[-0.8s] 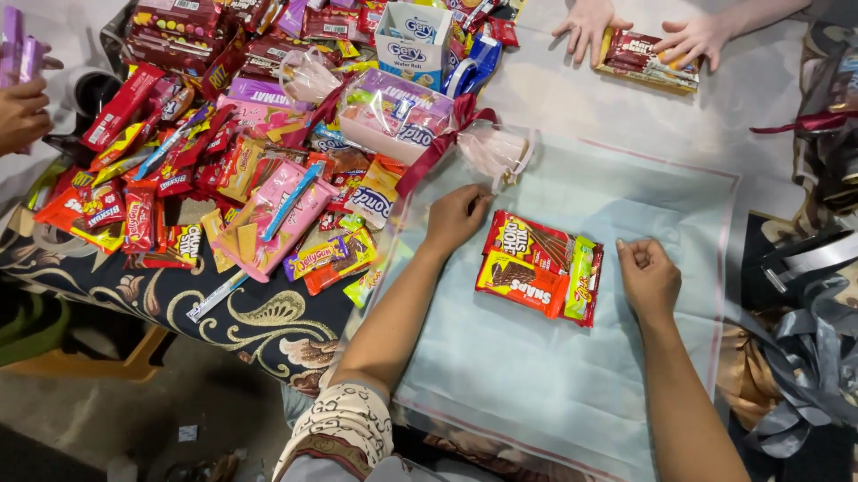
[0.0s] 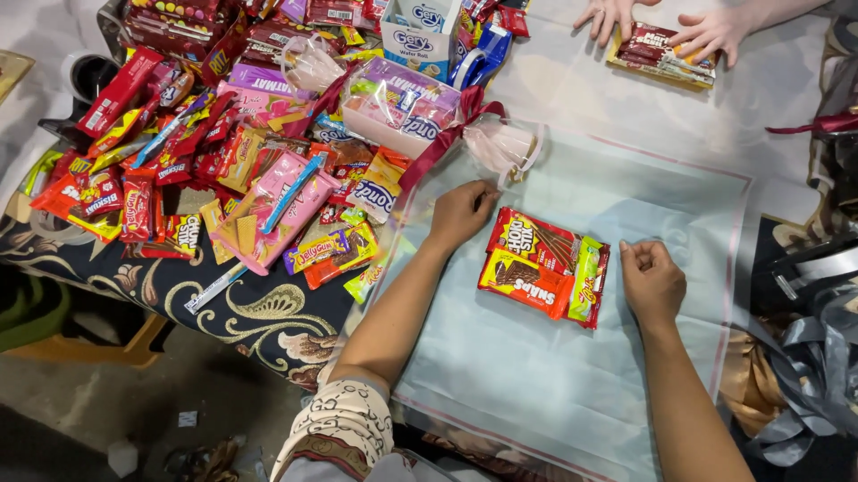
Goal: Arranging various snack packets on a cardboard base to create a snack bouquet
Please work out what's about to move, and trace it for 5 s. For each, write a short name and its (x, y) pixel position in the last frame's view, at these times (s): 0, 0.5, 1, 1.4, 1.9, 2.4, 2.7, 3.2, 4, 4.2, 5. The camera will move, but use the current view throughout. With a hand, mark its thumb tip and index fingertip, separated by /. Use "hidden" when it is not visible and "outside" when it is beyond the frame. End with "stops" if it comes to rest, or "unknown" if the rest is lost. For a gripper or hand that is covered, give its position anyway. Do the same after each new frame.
blue wafer roll stick packet: (292, 193) (292, 193) (292, 193) (292, 193) (281, 186) (274, 152) (377, 170) (537, 243) (522, 251) (528, 249) (534, 260)
left hand: (494, 196)/(496, 195) (496, 196)/(496, 197) (480, 188)/(488, 187) (282, 177)/(259, 164) (268, 200)/(242, 197) (262, 184)/(257, 172) (356, 191)/(356, 202) (503, 234)/(505, 229) (489, 244)/(494, 229) (491, 242)/(492, 232) (498, 245)/(496, 241)
right hand: (624, 245)/(632, 256) (625, 246)/(634, 259) (626, 245)/(634, 259) (622, 244)/(630, 258) (621, 243)/(630, 258) (621, 244)/(630, 259) (622, 246)/(630, 257) (619, 248)/(628, 259) (622, 249)/(629, 260) (620, 250)/(628, 261) (592, 257)/(602, 253)

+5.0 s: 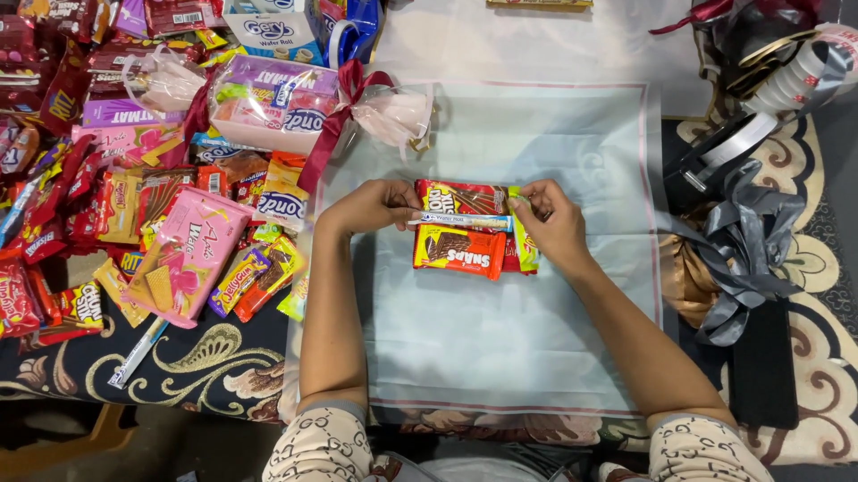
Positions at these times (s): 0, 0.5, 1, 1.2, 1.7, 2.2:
left hand: (423, 217)/(420, 213) (423, 220)/(422, 214) (423, 209)/(419, 195) (449, 240)/(454, 204) (490, 282)/(492, 190) (493, 276)/(492, 191)

